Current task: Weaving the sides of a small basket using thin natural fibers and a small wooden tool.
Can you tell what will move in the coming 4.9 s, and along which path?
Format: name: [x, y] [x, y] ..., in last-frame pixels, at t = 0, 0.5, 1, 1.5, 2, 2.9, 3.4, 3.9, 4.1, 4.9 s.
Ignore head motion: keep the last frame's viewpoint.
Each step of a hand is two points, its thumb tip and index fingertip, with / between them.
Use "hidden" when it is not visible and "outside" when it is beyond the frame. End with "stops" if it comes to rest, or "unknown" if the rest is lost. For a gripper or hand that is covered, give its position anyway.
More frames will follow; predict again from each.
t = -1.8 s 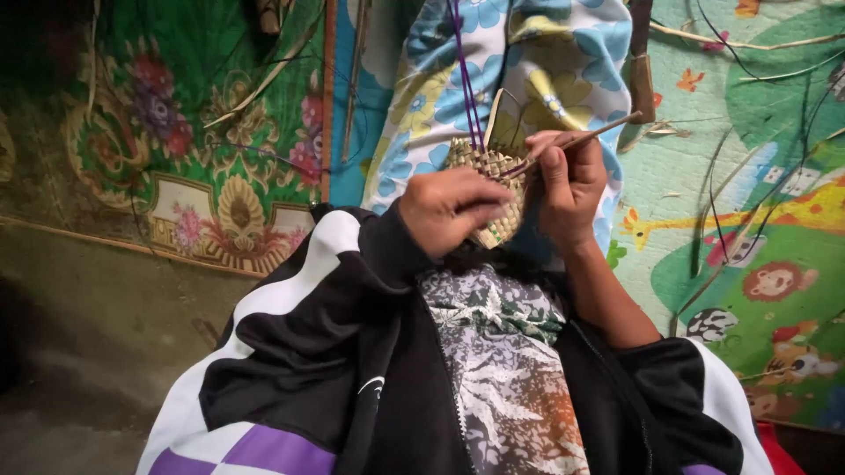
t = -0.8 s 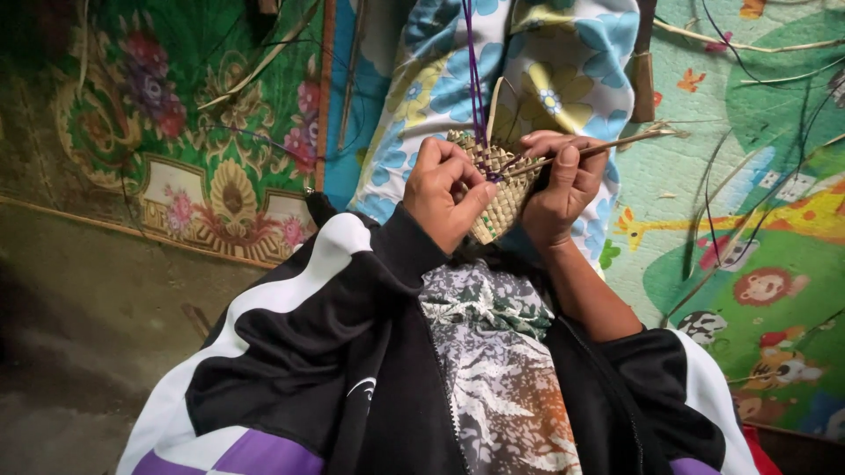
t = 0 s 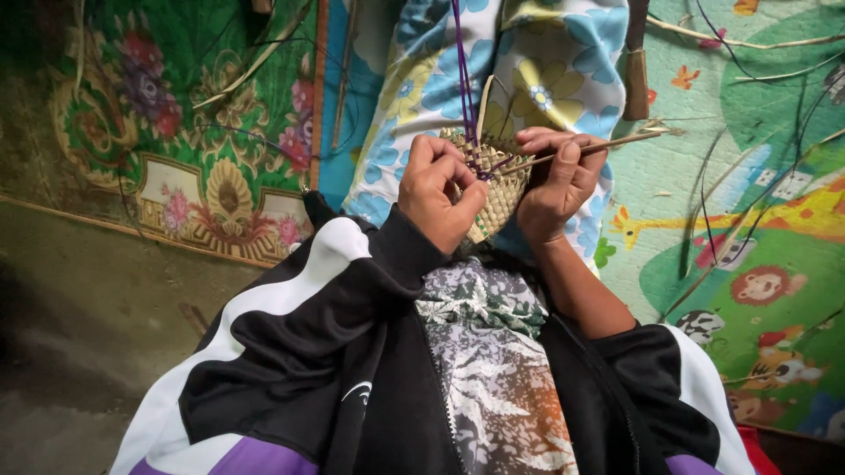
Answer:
small woven basket: [487, 185] [488, 186] [492, 185] [492, 185] [496, 194] [494, 197] [497, 197] [501, 177] stops
thin wooden stick tool: [581, 152] [583, 155] [584, 152] [598, 166] [598, 207] [571, 177] [584, 151] [589, 150] [583, 140] [581, 143]
left hand: [482, 182]/[470, 197] [486, 182]/[476, 195] [488, 180]/[477, 187] [511, 203]/[480, 158] [505, 172]/[517, 153] [500, 172]/[512, 162] [506, 176]/[518, 158] [513, 214]/[514, 209] [507, 191]/[503, 182] [490, 169]/[482, 182]
right hand: [579, 145]/[562, 148] [581, 149]/[562, 149] [583, 148]/[565, 146] [580, 151]/[574, 158] [578, 193]/[591, 198] [562, 161]/[570, 173] [550, 152]/[559, 157] [557, 150]/[565, 151] [562, 143]/[569, 143] [579, 132]/[579, 141]

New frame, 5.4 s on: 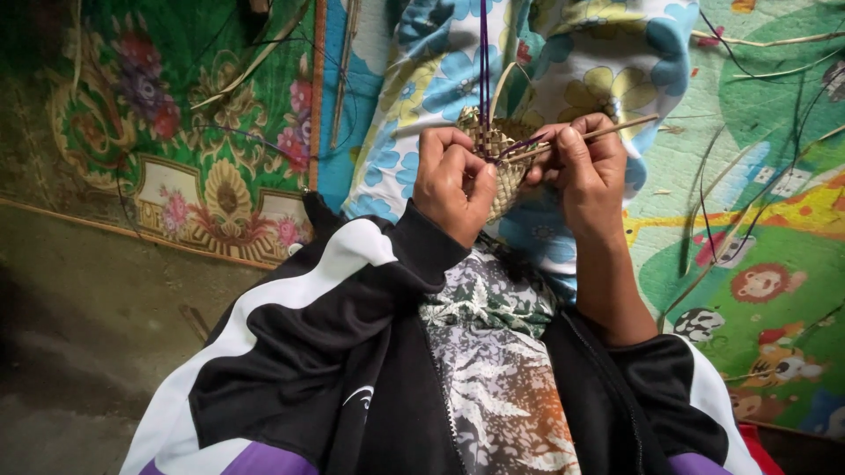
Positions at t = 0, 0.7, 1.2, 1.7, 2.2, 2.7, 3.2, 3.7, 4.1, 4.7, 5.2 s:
small woven basket: [498, 166] [491, 163] [492, 165] [491, 162] [492, 162] [495, 165] [500, 175] [499, 184] stops
thin wooden stick tool: [581, 139] [585, 137] [584, 139] [583, 138] [581, 141] [591, 142] [596, 167] [564, 207] [557, 231] [569, 155] [588, 143]
left hand: [490, 164]/[478, 177] [486, 163]/[476, 171] [481, 163]/[474, 173] [488, 162]/[479, 171] [486, 159]/[473, 167] [491, 170]/[481, 173] [545, 173]/[515, 94] [494, 152]/[510, 146] [496, 153]/[513, 146] [498, 159]/[521, 152] [502, 163]/[524, 154]
right hand: [575, 128]/[577, 136] [576, 128]/[575, 137] [575, 130]/[575, 138] [571, 132]/[571, 139] [567, 136]/[568, 143] [592, 132]/[588, 140] [579, 157]/[591, 160] [540, 181]/[560, 191] [532, 190]/[548, 207] [577, 146]/[595, 150] [570, 140]/[565, 127]

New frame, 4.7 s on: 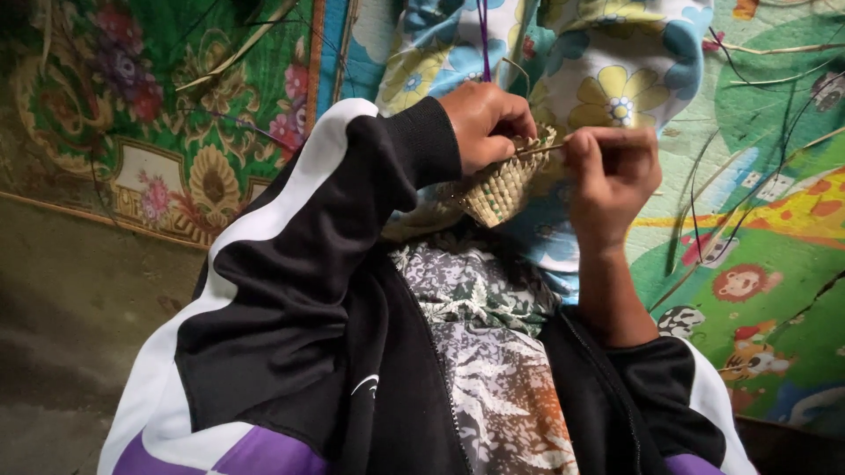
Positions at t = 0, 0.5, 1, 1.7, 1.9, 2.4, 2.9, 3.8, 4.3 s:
small woven basket: [502, 175] [505, 176] [507, 150] [509, 144] stops
thin wooden stick tool: [573, 144] [592, 133] [600, 128] [588, 119] [587, 119] [584, 117] [589, 121] [588, 127] [588, 128]
left hand: [501, 146]/[524, 140] [506, 150]/[528, 141] [538, 164]/[561, 45] [518, 170]/[516, 158] [521, 162]/[515, 154] [510, 149]/[487, 148] [506, 150]/[485, 148] stops
right hand: [581, 136]/[598, 140] [575, 130]/[569, 117] [576, 125]/[586, 129] [565, 116]/[569, 126] [575, 109]/[563, 124] [581, 104]/[555, 114] [596, 104]/[565, 112] [596, 111]/[581, 118] [597, 115]/[581, 121]

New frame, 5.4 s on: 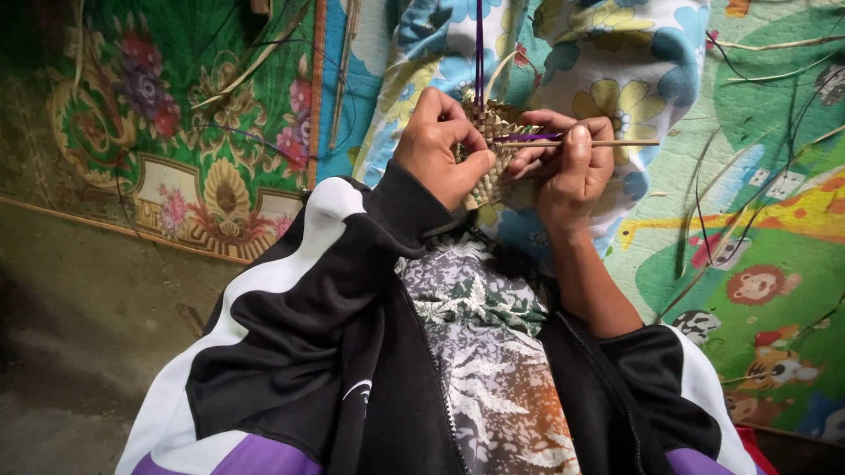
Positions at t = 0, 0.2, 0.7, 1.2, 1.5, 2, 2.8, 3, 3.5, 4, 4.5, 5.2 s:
thin wooden stick tool: [577, 144] [576, 146] [577, 149] [578, 151] [582, 153] [584, 152] [563, 120] [562, 116] [559, 117] [563, 120] stops
left hand: [484, 155]/[474, 164] [485, 151]/[474, 158] [484, 152]/[470, 156] [492, 147]/[478, 151] [487, 157]/[471, 152] [492, 146]/[479, 152] [496, 146]/[483, 155] [497, 151]/[481, 157] [505, 152]/[492, 163] [510, 150]/[489, 159] [508, 156]/[493, 161] [499, 159]/[486, 168]
right hand: [591, 129]/[575, 134] [584, 133]/[577, 139] [583, 137]/[577, 139] [583, 137]/[578, 141] [598, 138]/[581, 140] [602, 137]/[583, 141] [532, 139]/[518, 142] [533, 135]/[518, 145] [527, 133]/[516, 147] [530, 133]/[518, 149] stops

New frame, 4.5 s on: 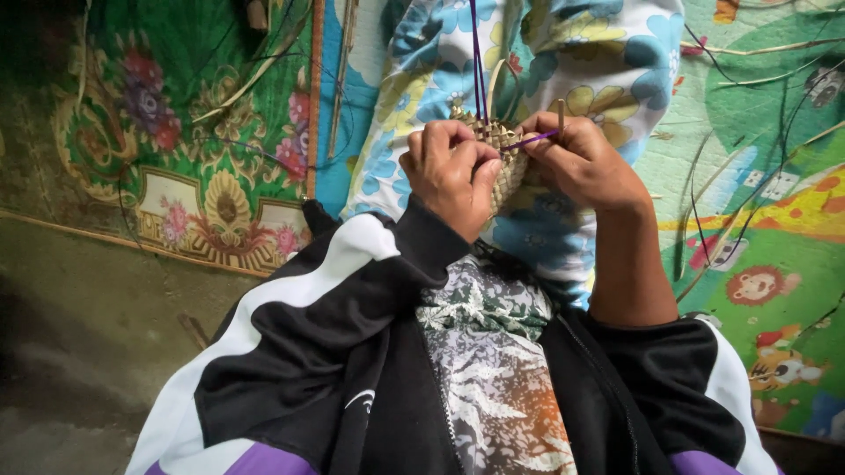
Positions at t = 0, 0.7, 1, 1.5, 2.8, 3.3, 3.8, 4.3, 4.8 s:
small woven basket: [492, 166] [493, 170] [485, 172] [486, 182] [489, 180] [489, 184] [485, 187] [486, 192] [478, 187]
thin wooden stick tool: [561, 123] [565, 123] [563, 126] [557, 137] [590, 165] [574, 154] [566, 155] [563, 135] [568, 121]
left hand: [505, 159]/[491, 164] [495, 163]/[483, 172] [476, 148]/[474, 169] [506, 172]/[487, 150] [497, 175]/[492, 150] [492, 181]/[493, 155] [501, 194]/[493, 165] [494, 201]/[494, 171] [450, 134]/[452, 128]
right hand: [526, 137]/[515, 154] [532, 136]/[521, 152] [529, 138]/[518, 151] [521, 155]/[512, 163] [568, 163]/[599, 160] [563, 159]/[588, 154] [559, 151]/[582, 146] [544, 137]/[560, 128] [535, 146]/[529, 141]

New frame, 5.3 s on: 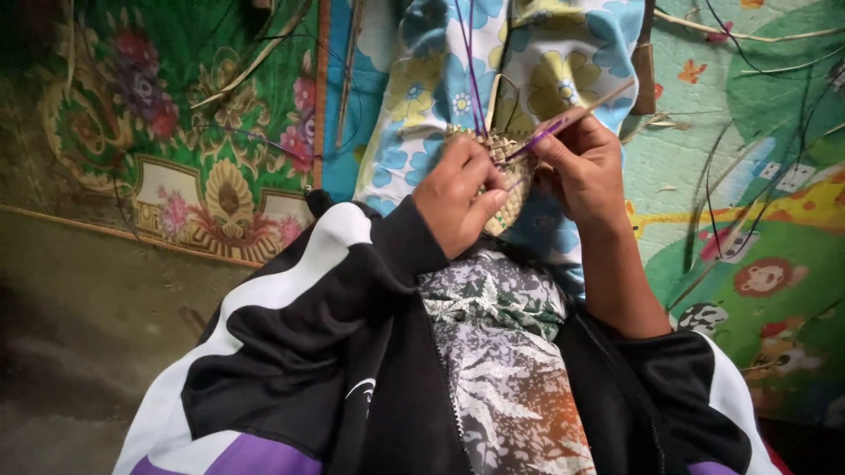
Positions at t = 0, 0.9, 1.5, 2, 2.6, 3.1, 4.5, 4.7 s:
thin wooden stick tool: [572, 120] [569, 138] stops
left hand: [509, 193]/[495, 192] [491, 198]/[480, 209] [489, 195]/[478, 206] [489, 185]/[480, 192] [483, 180]/[475, 188] [481, 180]/[475, 190] [495, 182]/[483, 189] [485, 183]/[469, 187]
right hand: [543, 139]/[551, 138] [555, 133]/[553, 143] [552, 135]/[553, 144] [552, 135]/[551, 146] [552, 139]/[551, 148] [545, 144]/[544, 155] stops

